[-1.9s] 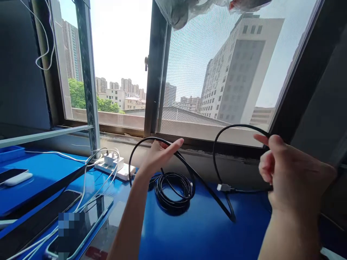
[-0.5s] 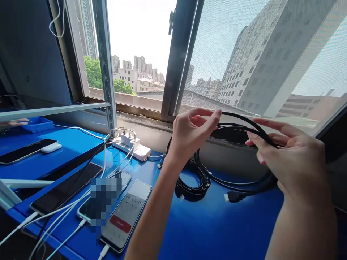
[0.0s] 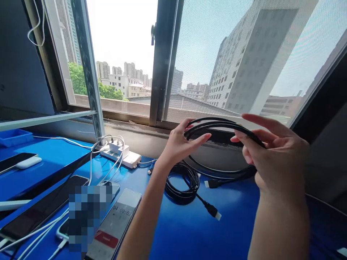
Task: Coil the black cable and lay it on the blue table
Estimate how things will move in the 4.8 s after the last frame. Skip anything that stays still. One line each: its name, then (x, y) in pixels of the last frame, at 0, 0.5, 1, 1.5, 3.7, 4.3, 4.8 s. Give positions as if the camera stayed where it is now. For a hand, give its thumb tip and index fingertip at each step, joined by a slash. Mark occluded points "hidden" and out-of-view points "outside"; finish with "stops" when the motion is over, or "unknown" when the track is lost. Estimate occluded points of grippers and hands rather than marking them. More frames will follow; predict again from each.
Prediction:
black HDMI cable: (223, 148) (203, 146) (209, 143) (236, 125) (216, 131) (209, 137) (209, 146)
left hand: (210, 133)/(201, 125) (183, 123)/(181, 141) (185, 118)/(176, 135) (206, 124)/(198, 139) (206, 136)/(208, 146) (195, 127)/(189, 137) (192, 119)/(190, 136)
right hand: (227, 128)/(235, 117) (218, 136)/(226, 122) (220, 132)/(215, 125) (275, 116)/(262, 123) (241, 124)/(233, 119) (229, 124)/(232, 114) (235, 125)/(224, 121)

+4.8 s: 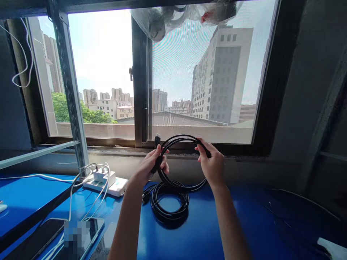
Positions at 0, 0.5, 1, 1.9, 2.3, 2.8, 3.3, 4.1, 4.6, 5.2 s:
black HDMI cable: (183, 162) (187, 163) (190, 165) (191, 159) (190, 168) (191, 164) (188, 169) (177, 162) (171, 192) (171, 196)
left hand: (164, 142)/(167, 156) (168, 142)/(167, 159) (167, 139)/(174, 156) (151, 140)/(162, 147) (168, 144)/(176, 157) (170, 144)/(175, 149) (181, 156)/(176, 153) (168, 145)/(161, 155) unknown
right hand: (199, 142)/(194, 138) (194, 144)/(195, 137) (201, 143)/(197, 138) (211, 142)/(206, 140) (196, 145)/(192, 142) (201, 143)/(197, 141) (194, 146)/(190, 146) (185, 152)/(185, 140) (177, 176)/(177, 175) (176, 182)/(177, 180)

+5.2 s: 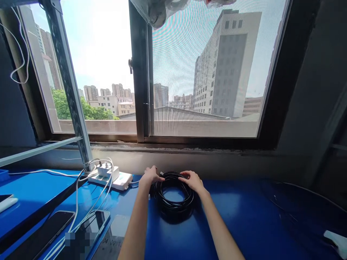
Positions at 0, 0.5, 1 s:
left hand: (162, 178)/(158, 172) (176, 195)/(178, 180) (183, 216)/(187, 206)

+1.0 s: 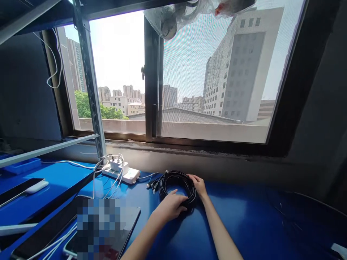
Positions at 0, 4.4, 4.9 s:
black HDMI cable: (177, 188) (184, 192) (186, 193)
left hand: (184, 210)/(189, 203) (203, 223)/(202, 221) (199, 218)/(200, 218)

